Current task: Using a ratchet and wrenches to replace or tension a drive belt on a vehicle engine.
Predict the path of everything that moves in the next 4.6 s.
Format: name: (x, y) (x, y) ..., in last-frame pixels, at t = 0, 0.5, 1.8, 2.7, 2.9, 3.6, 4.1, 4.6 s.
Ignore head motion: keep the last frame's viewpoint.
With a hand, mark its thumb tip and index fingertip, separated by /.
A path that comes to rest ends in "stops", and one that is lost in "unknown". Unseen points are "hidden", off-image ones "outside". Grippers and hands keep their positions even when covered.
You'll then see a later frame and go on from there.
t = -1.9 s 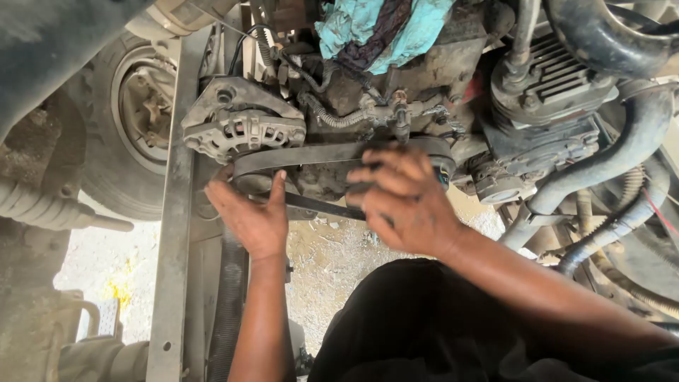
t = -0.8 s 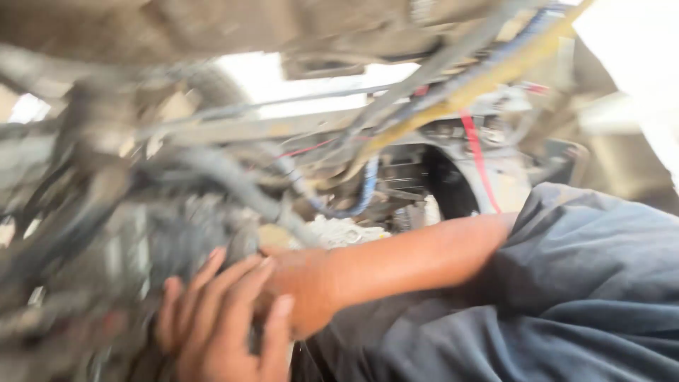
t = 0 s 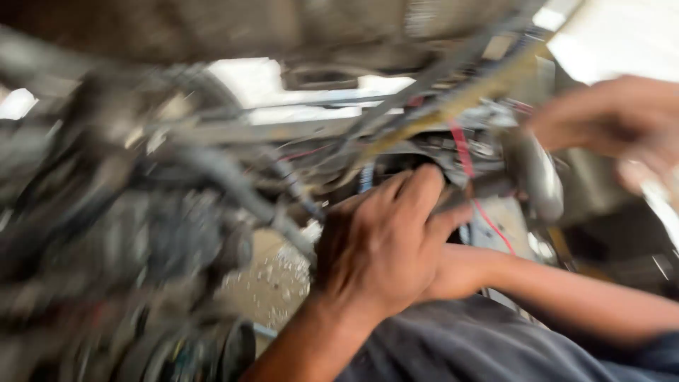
ratchet with extension bar: (509, 180) outside outside outside outside outside outside outside
left hand: (462, 205)/(426, 202) outside outside outside outside outside outside outside
right hand: (409, 314)/(372, 276) outside outside outside outside outside outside outside

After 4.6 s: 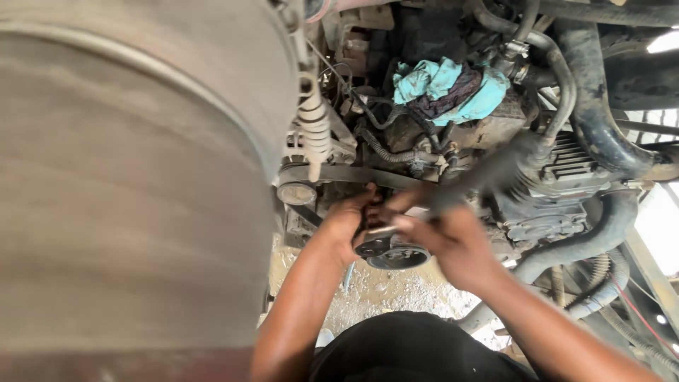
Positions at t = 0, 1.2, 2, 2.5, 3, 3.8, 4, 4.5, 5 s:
ratchet with extension bar: (416, 212) (505, 123) (392, 260) (374, 278) (348, 267) (349, 262) (353, 259) (331, 268) (322, 292)
black drive belt: (366, 175) (366, 175) (366, 175) (366, 175) (345, 172) (348, 172) (356, 168) (355, 166) (361, 178)
left hand: (372, 187)/(383, 196) (375, 195)/(376, 209) (378, 229)/(391, 226) (364, 256)/(373, 265) (342, 235)/(346, 240) (346, 225)/(352, 234) (351, 226)/(357, 233) (335, 244)/(339, 243) (325, 266)/(330, 275)
right hand: (401, 216)/(395, 210) (470, 248)/(458, 245) (419, 264)/(396, 275) (403, 220)/(394, 198) (366, 181)/(357, 126) (370, 190)/(361, 156) (375, 192)/(377, 165) (387, 188)/(371, 160) (389, 196)/(394, 195)

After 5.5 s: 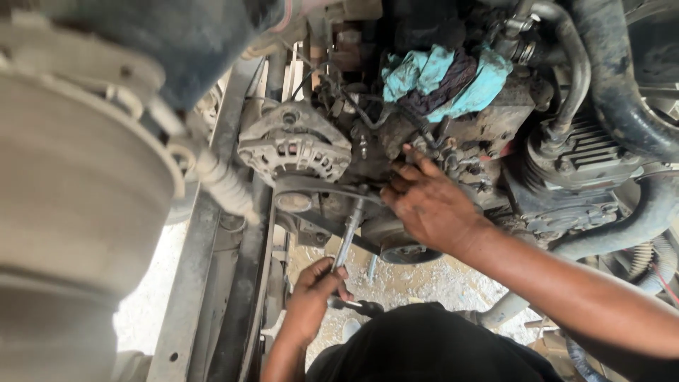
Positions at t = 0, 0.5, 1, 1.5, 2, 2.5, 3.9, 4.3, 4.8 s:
ratchet with extension bar: (337, 301) (350, 273) (380, 266) (401, 255) (391, 248) (368, 305) outside outside (380, 314)
chrome socket: (359, 206) (364, 166) (368, 155) (374, 146) (376, 141) (360, 172) (348, 245) (324, 255) (385, 239)
black drive belt: (361, 193) (371, 191) (375, 185) (382, 180) stops
left hand: (342, 268)/(346, 270) (351, 247)/(353, 255) (366, 234)/(371, 233) (365, 218)/(375, 224) (388, 213)/(392, 220) (369, 270)/(374, 275) (352, 335)/(371, 337) (335, 338)/(362, 338) (379, 319)/(392, 324)
right hand: (404, 205)/(388, 188) (406, 208)/(400, 187) (415, 206)/(403, 175) (430, 275)/(421, 250) (390, 266)/(387, 243) (399, 303)/(384, 286) (356, 246)/(340, 236) (328, 261)/(317, 246) (359, 234)/(379, 269)

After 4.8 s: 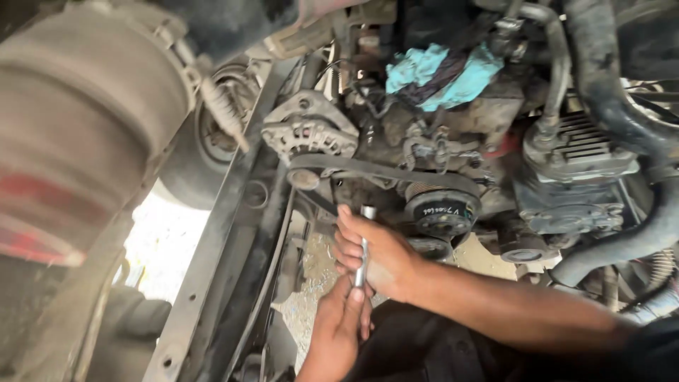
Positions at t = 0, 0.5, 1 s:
ratchet with extension bar: (360, 280) (382, 301) (368, 301)
chrome socket: (368, 218) (422, 236) (501, 260)
left hand: (360, 286)/(373, 293) (381, 302)/(390, 295) (376, 269)/(383, 285)
right hand: (344, 210)/(360, 241) (402, 226)/(408, 267) (450, 258)/(440, 256)

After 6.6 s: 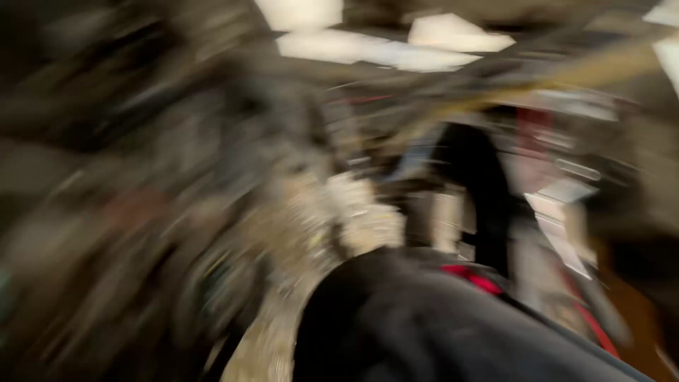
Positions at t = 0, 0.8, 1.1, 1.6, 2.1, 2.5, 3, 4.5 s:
right hand: (541, 192)/(537, 185) outside outside outside outside outside outside outside

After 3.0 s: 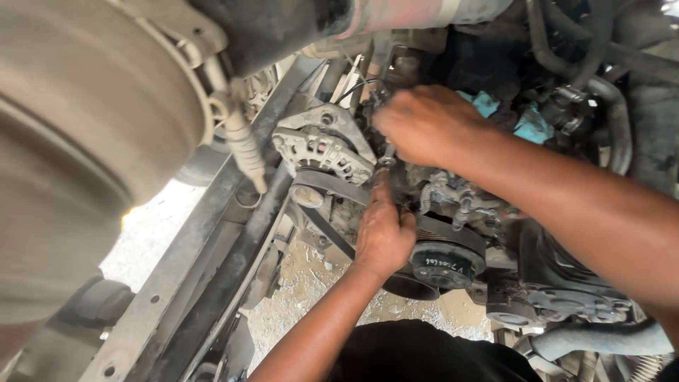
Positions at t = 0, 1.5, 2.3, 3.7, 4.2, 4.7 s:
open-end wrench: (389, 149) (388, 144) (385, 146) (403, 104) (400, 109) (413, 113)
left hand: (403, 215)/(375, 172) (403, 216)/(378, 171) (406, 214)/(378, 167) (408, 118)/(401, 104) (408, 116)/(397, 114) (418, 120)/(409, 102)
right hand: (408, 129)/(401, 134) (404, 127)/(402, 131) (395, 117)/(395, 120) (406, 112)/(417, 66) (494, 126)/(517, 86) (524, 157)/(547, 119)

